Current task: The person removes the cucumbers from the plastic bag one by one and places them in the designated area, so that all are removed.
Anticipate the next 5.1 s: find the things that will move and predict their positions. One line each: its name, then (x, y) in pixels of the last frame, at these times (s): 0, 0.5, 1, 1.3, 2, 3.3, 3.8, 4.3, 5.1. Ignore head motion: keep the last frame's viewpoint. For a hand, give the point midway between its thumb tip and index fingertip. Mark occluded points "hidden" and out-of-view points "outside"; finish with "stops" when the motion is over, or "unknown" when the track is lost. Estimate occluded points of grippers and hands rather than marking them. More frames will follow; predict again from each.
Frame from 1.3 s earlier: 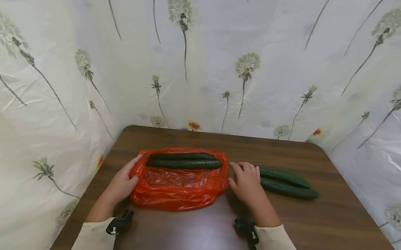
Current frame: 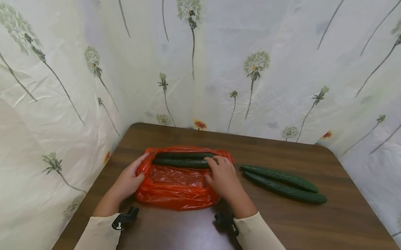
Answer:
right hand: (212, 165) (201, 165) (195, 161) (192, 161) (193, 162) (194, 163) stops

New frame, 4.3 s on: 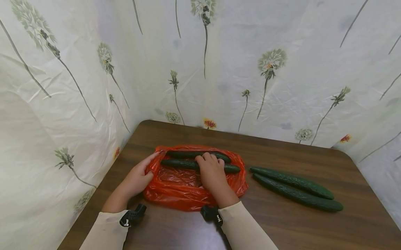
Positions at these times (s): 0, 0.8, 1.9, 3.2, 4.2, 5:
long green cucumber: (200, 166) (201, 166) (202, 167) (222, 171) (244, 179) (260, 186)
right hand: (205, 166) (204, 164) (207, 167) (228, 168) (249, 177) (263, 183)

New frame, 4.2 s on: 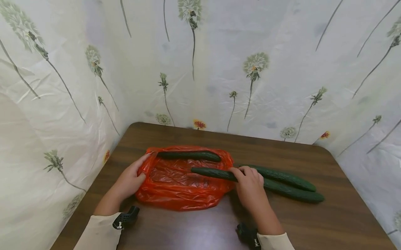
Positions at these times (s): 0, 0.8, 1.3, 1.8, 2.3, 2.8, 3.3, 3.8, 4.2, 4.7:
long green cucumber: (233, 176) (249, 182) (259, 186) (269, 188) (275, 191) (281, 193) (284, 195) (285, 196) (287, 197) (290, 199)
right hand: (238, 174) (251, 179) (259, 184) (267, 184) (273, 187) (278, 189) (280, 191) (282, 192) (284, 194) (287, 195)

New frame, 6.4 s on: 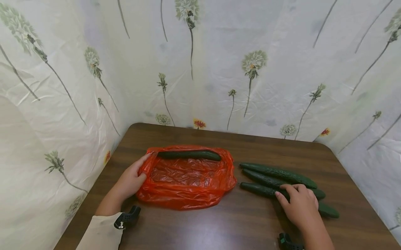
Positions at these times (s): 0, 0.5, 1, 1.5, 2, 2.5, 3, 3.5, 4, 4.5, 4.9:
right hand: (282, 186) (278, 183) (268, 178) (249, 172) (228, 167) (218, 162) (207, 158) (198, 154) (194, 153) (190, 151) (188, 151)

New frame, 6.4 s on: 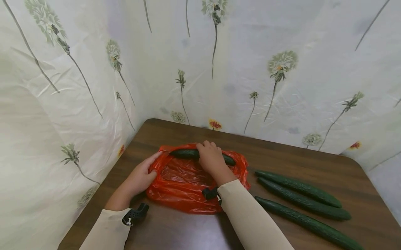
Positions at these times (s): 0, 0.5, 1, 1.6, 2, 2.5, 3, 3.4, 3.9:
long green cucumber: (202, 155) (202, 156) (202, 157) (202, 160) (200, 161) (196, 160) (206, 165) (220, 169) (239, 175)
right hand: (205, 150) (207, 151) (208, 153) (209, 158) (208, 158) (207, 158) (216, 164) (230, 167) (248, 174)

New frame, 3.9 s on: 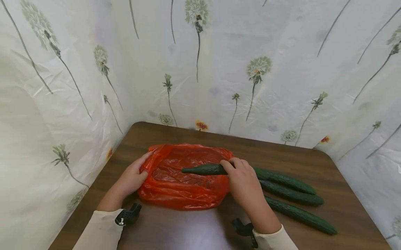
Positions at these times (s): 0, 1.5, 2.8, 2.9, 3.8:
long green cucumber: (224, 169) (257, 192) (284, 216) (284, 216) (289, 218)
right hand: (232, 168) (258, 189) (282, 211) (282, 212) (287, 215)

